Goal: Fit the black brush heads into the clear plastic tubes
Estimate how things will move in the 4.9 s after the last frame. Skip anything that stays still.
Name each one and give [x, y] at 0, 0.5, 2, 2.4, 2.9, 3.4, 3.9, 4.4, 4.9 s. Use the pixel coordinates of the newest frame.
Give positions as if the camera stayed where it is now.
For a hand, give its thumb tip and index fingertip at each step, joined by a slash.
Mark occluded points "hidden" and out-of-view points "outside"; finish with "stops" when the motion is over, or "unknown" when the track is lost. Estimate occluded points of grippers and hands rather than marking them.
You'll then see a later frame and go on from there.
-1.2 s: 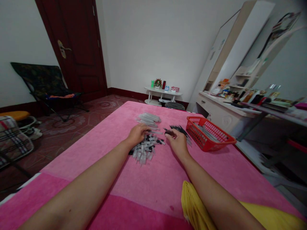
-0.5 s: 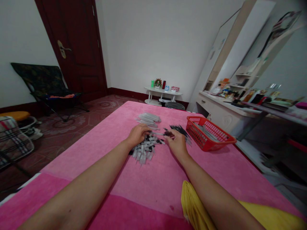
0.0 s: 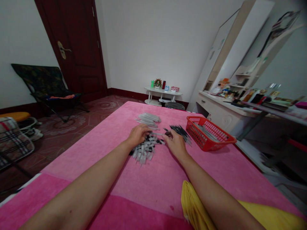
clear plastic pen tube: [153, 133] [153, 133] [145, 127] [137, 119] [144, 122] [148, 123] [149, 124] [150, 126] [157, 129]
clear plastic pen cap: hidden hidden hidden [162, 144] [163, 135] [163, 134] [163, 133] [164, 132] hidden
left hand: [148, 133]/[153, 132] [148, 133]/[153, 133] [146, 129]/[149, 126] [145, 124]/[142, 121] [152, 125]/[150, 121] [156, 127]/[153, 123] [157, 127]/[153, 124] [160, 129]/[155, 128] [162, 131]/[156, 129]
right hand: [164, 135]/[165, 136] [165, 135]/[165, 140] [165, 136]/[164, 139] [163, 143]/[162, 140] [165, 136]/[162, 135] stops

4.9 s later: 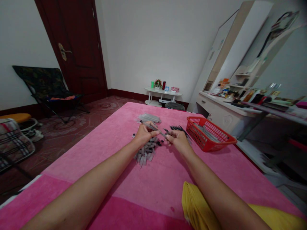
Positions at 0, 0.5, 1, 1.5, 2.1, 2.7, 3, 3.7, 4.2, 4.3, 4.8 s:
clear plastic pen tube: [158, 130] [173, 119] [203, 120] hidden hidden hidden hidden hidden hidden hidden hidden
left hand: [162, 132]/[157, 130] [148, 121]/[147, 125] [140, 122]/[140, 127] [155, 128]/[154, 132] [149, 128]/[151, 128] [147, 133]/[150, 132] [147, 133]/[149, 132] [149, 133]/[153, 131] [151, 133]/[153, 133] [151, 132]/[153, 132] [146, 132]/[151, 131]
right hand: [166, 135]/[165, 138] [178, 127]/[179, 130] [202, 121]/[203, 121] [166, 143]/[159, 138] [161, 145]/[160, 144] [162, 144]/[161, 144] [164, 142]/[161, 140] [173, 139]/[174, 138] stops

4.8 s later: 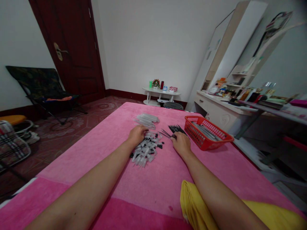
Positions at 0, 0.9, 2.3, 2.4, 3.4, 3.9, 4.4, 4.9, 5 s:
clear plastic pen tube: [149, 130] [149, 129] [142, 126] [144, 127] [155, 133] stops
left hand: [144, 132]/[149, 130] [144, 131]/[148, 129] [143, 126]/[145, 123] [144, 127]/[146, 124] [154, 134]/[158, 133] stops
right hand: [172, 138]/[173, 137] [168, 137]/[167, 138] [163, 143]/[160, 141] [163, 143]/[160, 142] [163, 137]/[163, 136] [163, 137]/[163, 136] [163, 137]/[162, 137] [164, 134]/[163, 139] [163, 135]/[163, 136]

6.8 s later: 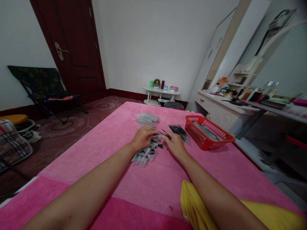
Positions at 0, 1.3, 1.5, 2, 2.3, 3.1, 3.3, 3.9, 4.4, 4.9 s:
clear plastic pen tube: [156, 134] [144, 124] [145, 124] [147, 125] [148, 126] [152, 127] [152, 127] [153, 128] [153, 128] [194, 118]
clear plastic pen cap: hidden [161, 144] [162, 139] [162, 137] [163, 136] [165, 134] hidden hidden hidden hidden
left hand: [156, 135]/[160, 134] [146, 122]/[143, 120] [147, 122]/[144, 120] [151, 123]/[147, 122] [150, 123]/[146, 122] [155, 126]/[148, 125] [155, 127]/[148, 125] [154, 127]/[149, 124] [156, 128]/[150, 126] [145, 127]/[148, 124]
right hand: [162, 135]/[164, 142] [161, 144]/[161, 142] [163, 139]/[162, 137] [163, 137]/[163, 136] [163, 138]/[163, 136] [168, 135]/[165, 135] [167, 137]/[165, 136] [164, 139]/[165, 142] [162, 139]/[164, 143] [193, 122]/[194, 124]

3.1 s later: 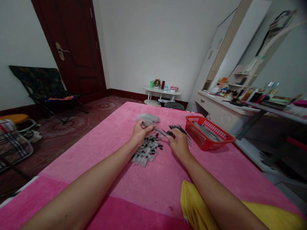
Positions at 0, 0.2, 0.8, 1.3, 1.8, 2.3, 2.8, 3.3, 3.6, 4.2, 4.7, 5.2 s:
clear plastic pen tube: [153, 127] [153, 128] [154, 128] [153, 128] [194, 118] hidden hidden hidden hidden hidden hidden hidden
clear plastic pen tube: hidden hidden hidden hidden hidden hidden [146, 129] [146, 129] [148, 128] [141, 124] [151, 131] [153, 133]
left hand: [155, 126]/[149, 125] [155, 127]/[148, 125] [154, 127]/[150, 125] [156, 128]/[150, 126] [145, 127]/[148, 124] [145, 134]/[148, 132] [142, 132]/[147, 130] [142, 131]/[147, 129] [143, 132]/[148, 129] [141, 125]/[144, 122] [145, 133]/[152, 130] [146, 134]/[154, 132]
right hand: [168, 136]/[166, 135] [168, 138]/[165, 137] [164, 139]/[165, 142] [163, 139]/[165, 143] [194, 122]/[194, 124] [178, 133]/[176, 131] [174, 137]/[173, 136] [174, 137]/[172, 137] [176, 135]/[172, 134] [163, 141]/[162, 140] [165, 138]/[164, 138] [166, 137]/[164, 136]

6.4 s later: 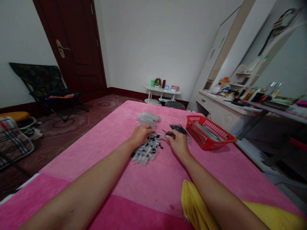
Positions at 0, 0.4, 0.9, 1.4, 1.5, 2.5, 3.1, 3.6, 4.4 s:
clear plastic pen tube: [155, 133] [159, 133] [161, 134] [162, 133] [160, 133] [159, 133] [159, 133] [149, 126] [147, 119]
left hand: [149, 133]/[156, 132] [153, 134]/[159, 134] [157, 135]/[160, 134] [156, 134]/[160, 133] [155, 134]/[159, 133] [154, 134]/[158, 134] [154, 134]/[159, 135] [151, 126]/[154, 124] [153, 124]/[150, 119]
right hand: [167, 136]/[166, 136] [171, 137]/[170, 137] [173, 133]/[171, 141] [172, 134]/[172, 138] [170, 135]/[171, 135] [169, 134]/[170, 140] [169, 135]/[170, 142] [170, 137]/[168, 136] [165, 143]/[159, 137]

